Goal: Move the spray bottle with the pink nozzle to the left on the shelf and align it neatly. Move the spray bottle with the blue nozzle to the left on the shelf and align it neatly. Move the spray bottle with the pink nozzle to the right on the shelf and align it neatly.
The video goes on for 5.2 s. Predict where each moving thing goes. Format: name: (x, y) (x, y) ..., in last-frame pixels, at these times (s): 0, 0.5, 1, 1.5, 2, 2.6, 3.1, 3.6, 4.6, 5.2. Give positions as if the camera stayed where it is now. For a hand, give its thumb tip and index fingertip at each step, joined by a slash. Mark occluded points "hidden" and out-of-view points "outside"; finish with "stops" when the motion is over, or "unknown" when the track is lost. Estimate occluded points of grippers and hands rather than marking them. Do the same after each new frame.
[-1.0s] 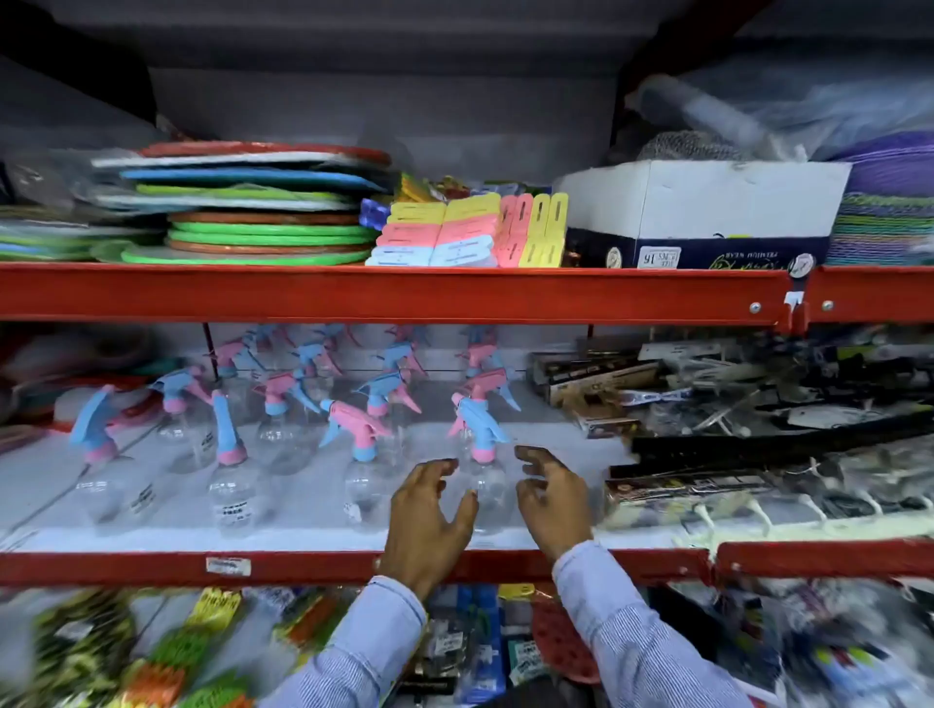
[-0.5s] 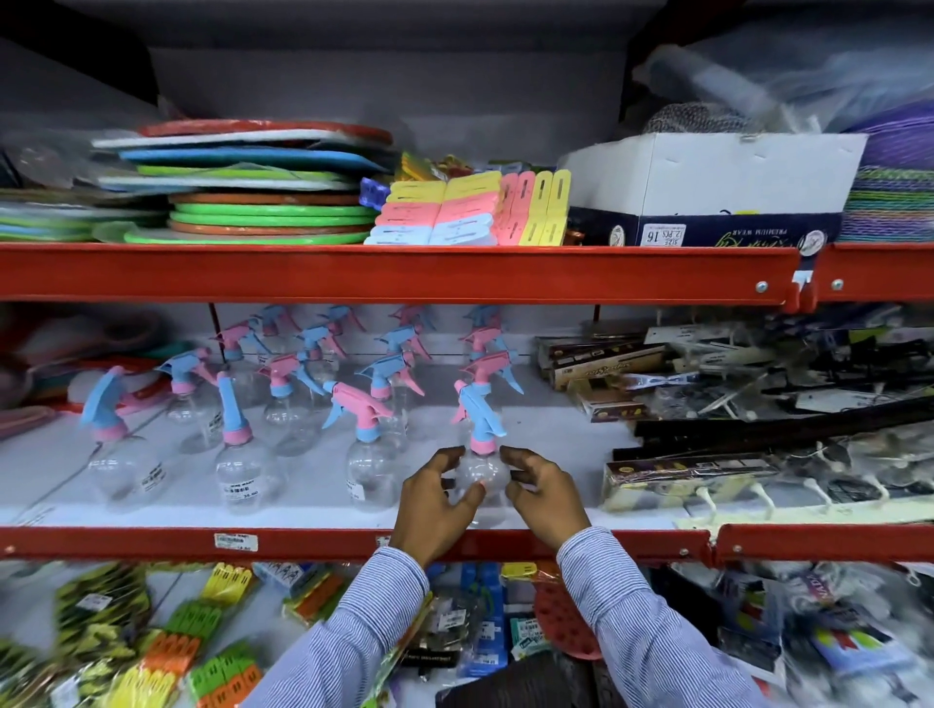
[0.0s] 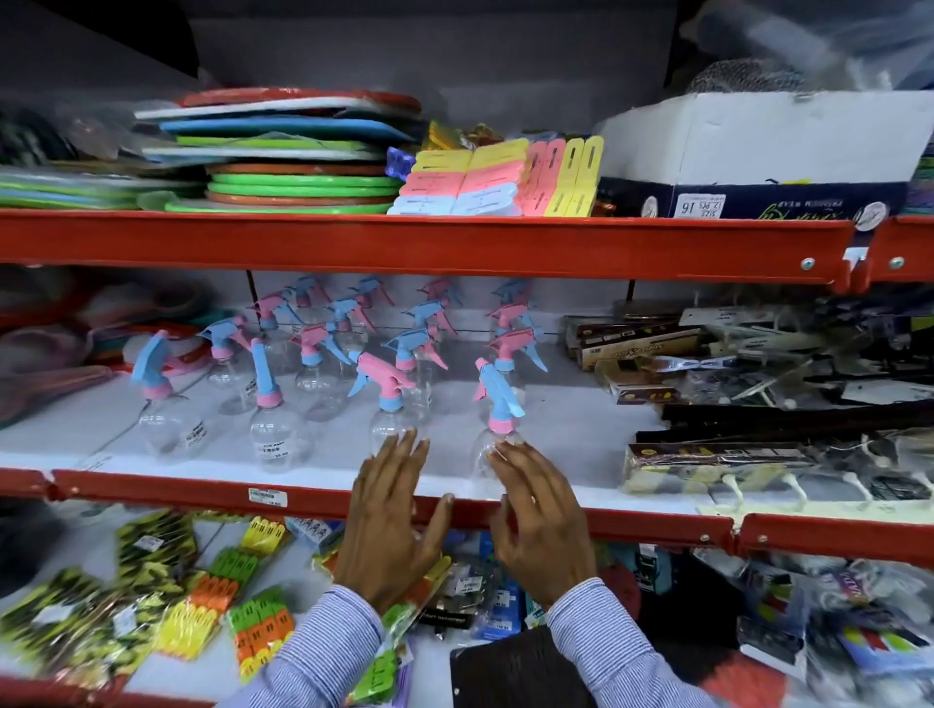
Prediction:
clear spray bottle with blue nozzle: (165, 400) (165, 400) (165, 400) (165, 400) (165, 400) (165, 400) (165, 400) (162, 402) (145, 414) (147, 416)
left hand: (448, 498)/(425, 438) (358, 479)/(340, 429) (380, 447)/(375, 409) (332, 490)/(316, 430) (219, 506)/(203, 446) (241, 447)/(248, 409) (157, 467)/(153, 422) (131, 433)/(129, 398) (100, 450)/(119, 415) (85, 448)/(99, 404)
right hand: (504, 501)/(494, 451) (399, 474)/(420, 427) (414, 459)/(418, 422) (376, 495)/(398, 437) (255, 501)/(279, 442) (288, 457)/(303, 419) (209, 484)/(202, 439) (178, 436)/(200, 398) (155, 463)/(177, 425) (158, 472)/(165, 435)

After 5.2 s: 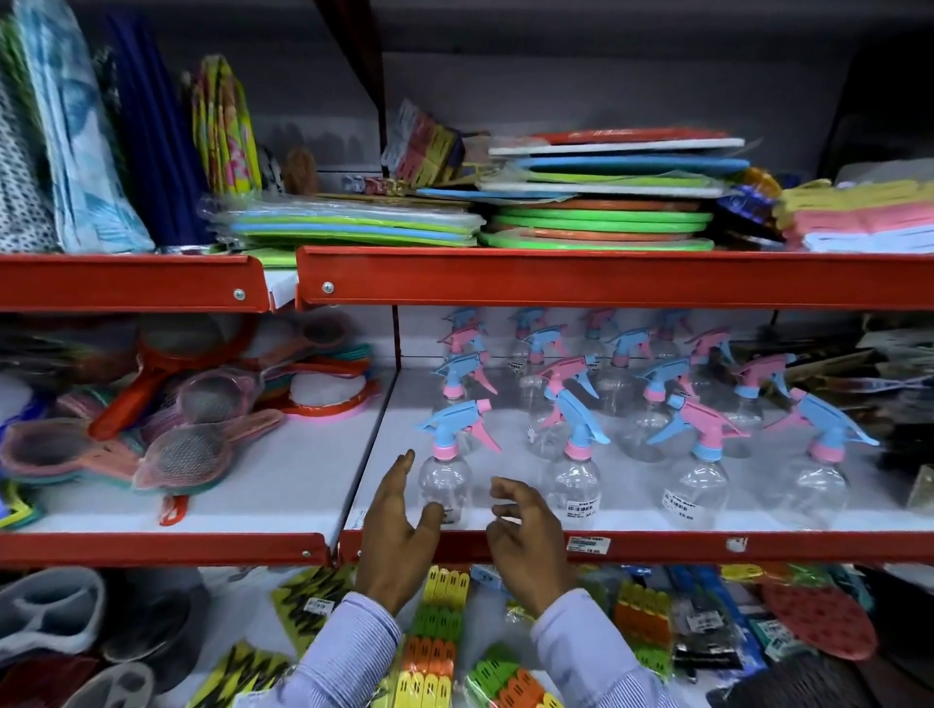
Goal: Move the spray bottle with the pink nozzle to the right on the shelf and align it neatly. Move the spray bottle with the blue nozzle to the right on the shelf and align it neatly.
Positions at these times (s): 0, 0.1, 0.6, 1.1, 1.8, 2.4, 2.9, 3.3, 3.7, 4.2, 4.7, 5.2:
left hand: (437, 503)/(419, 453) (436, 511)/(433, 468) (582, 515)/(571, 487) (579, 507)/(554, 474) (587, 505)/(563, 462) (724, 515)/(711, 489) (742, 510)/(700, 478) (733, 506)/(695, 467) (744, 509)/(698, 464) (851, 519)/(825, 486) (844, 499)/(793, 458) (857, 504)/(822, 468)
right hand: (498, 524)/(489, 483) (540, 532)/(523, 501) (607, 508)/(590, 463) (612, 509)/(607, 467) (641, 525)/(630, 492) (741, 512)/(716, 467) (744, 516)/(725, 465) (749, 520)/(733, 485) (770, 530)/(757, 495) (856, 513)/(846, 463) (875, 515)/(863, 480) (869, 518)/(850, 484)

